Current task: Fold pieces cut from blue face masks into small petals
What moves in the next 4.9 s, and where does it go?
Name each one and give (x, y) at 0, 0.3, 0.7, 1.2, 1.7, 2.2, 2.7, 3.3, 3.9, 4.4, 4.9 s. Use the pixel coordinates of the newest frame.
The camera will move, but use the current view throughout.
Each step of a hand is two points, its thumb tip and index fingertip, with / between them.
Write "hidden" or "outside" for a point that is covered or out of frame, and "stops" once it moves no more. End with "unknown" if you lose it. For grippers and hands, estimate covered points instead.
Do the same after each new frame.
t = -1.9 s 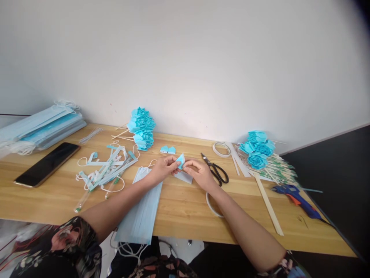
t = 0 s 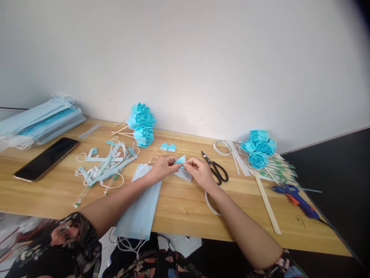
right hand: (184, 165)/(186, 167) (185, 164)/(185, 167) (184, 166)/(184, 164) (185, 165)/(184, 166) (188, 165)/(180, 164) (188, 165)/(179, 164) (190, 161)/(186, 158) (186, 165)/(185, 165) (188, 163)/(187, 164) (187, 164)/(187, 165) (187, 165)/(185, 156)

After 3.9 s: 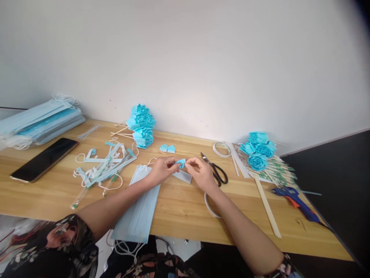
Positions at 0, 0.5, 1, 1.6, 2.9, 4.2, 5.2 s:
left hand: (181, 164)/(180, 169) (183, 167)/(181, 169) (183, 165)/(179, 170) (178, 161)/(179, 162) (181, 162)/(182, 161) (181, 164)/(181, 164) (178, 156)/(177, 164)
right hand: (187, 165)/(186, 166) (186, 165)/(187, 166) (186, 166)/(184, 157) (185, 166)/(183, 157) (184, 167)/(181, 159) (183, 167)/(181, 159) (186, 164)/(186, 156)

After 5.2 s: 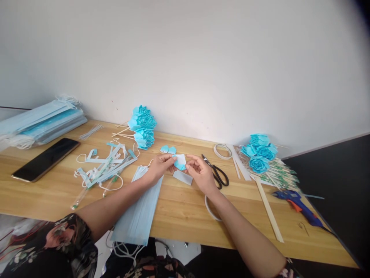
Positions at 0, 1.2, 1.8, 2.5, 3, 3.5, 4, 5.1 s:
small blue mask fabric piece: (180, 161) (183, 167) (182, 170) (183, 167) (182, 166) (179, 166) (179, 165) (180, 163)
left hand: (179, 158)/(178, 165) (182, 174)/(181, 175) (183, 174)/(179, 175) (182, 172)/(178, 174) (181, 171)/(179, 172) (182, 168)/(178, 172) (184, 166)/(179, 172) (183, 165)/(180, 169)
right hand: (187, 166)/(186, 157) (184, 168)/(183, 160) (188, 168)/(182, 168) (185, 168)/(184, 158) (185, 166)/(187, 167) (188, 167)/(182, 165) (188, 168)/(181, 165) (185, 167)/(186, 169)

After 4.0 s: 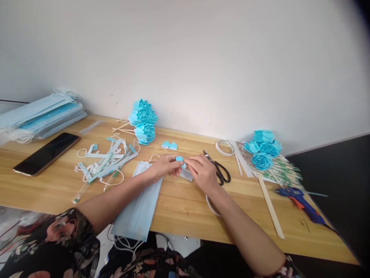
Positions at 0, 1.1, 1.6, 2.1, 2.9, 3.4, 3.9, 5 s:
right hand: (189, 163)/(183, 161) (187, 162)/(187, 164) (187, 163)/(188, 165) (186, 163)/(187, 165) (187, 162)/(188, 165) (187, 163)/(190, 167) (186, 164)/(188, 159) (186, 164)/(184, 155)

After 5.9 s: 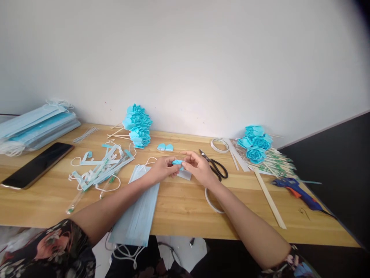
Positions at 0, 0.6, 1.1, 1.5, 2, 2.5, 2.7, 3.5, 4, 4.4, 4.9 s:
small blue mask fabric piece: (178, 163) (172, 154) (174, 156) stops
left hand: (184, 166)/(178, 170) (176, 155)/(172, 159) (177, 158)/(173, 162) (178, 159)/(173, 161) (179, 159)/(174, 163) (179, 161)/(175, 163) (180, 160)/(174, 164) (182, 163)/(176, 168) (182, 163)/(176, 168) (182, 162)/(176, 167) (177, 157)/(176, 162)
right hand: (183, 163)/(181, 154) (190, 158)/(188, 160) (211, 144)/(210, 149) (203, 156)/(203, 154) (205, 153)/(205, 155) (207, 152)/(206, 155) (203, 150)/(202, 153) (188, 164)/(181, 160) (186, 165)/(179, 162) (185, 165)/(178, 162) (183, 167)/(175, 162)

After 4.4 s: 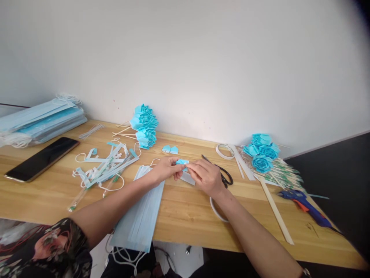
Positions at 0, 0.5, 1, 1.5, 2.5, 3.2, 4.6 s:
left hand: (189, 167)/(182, 171) (184, 160)/(182, 166) (188, 166)/(183, 171) (188, 164)/(182, 168) (186, 162)/(182, 167) stops
right hand: (191, 169)/(184, 166) (189, 171)/(181, 165) (188, 169)/(185, 157) (190, 166)/(187, 154) (189, 167)/(186, 156) (191, 164)/(188, 156) (214, 154)/(210, 148)

